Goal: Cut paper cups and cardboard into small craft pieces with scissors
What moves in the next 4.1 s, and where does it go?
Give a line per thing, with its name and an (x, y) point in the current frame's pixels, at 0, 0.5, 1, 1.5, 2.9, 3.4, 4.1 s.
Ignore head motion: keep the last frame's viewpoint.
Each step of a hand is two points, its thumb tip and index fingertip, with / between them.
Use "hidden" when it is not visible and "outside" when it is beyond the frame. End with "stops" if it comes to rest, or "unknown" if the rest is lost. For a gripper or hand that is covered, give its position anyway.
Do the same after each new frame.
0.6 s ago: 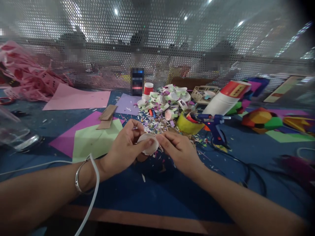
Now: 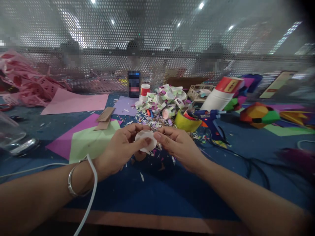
white round paper cup base: (146, 141) (146, 139) (149, 135) (147, 138) (144, 135) (144, 136) (142, 137)
left hand: (154, 138)/(149, 132) (153, 143)/(148, 127) (147, 130)/(147, 128) (157, 150)/(152, 126) (149, 145)/(152, 121) (148, 151)/(153, 123) (152, 152)/(143, 128)
right hand: (153, 134)/(159, 143) (151, 138)/(155, 140) (157, 136)/(159, 136) (155, 137)/(159, 140) (156, 135)/(162, 149) (156, 138)/(165, 151) (154, 141)/(168, 150)

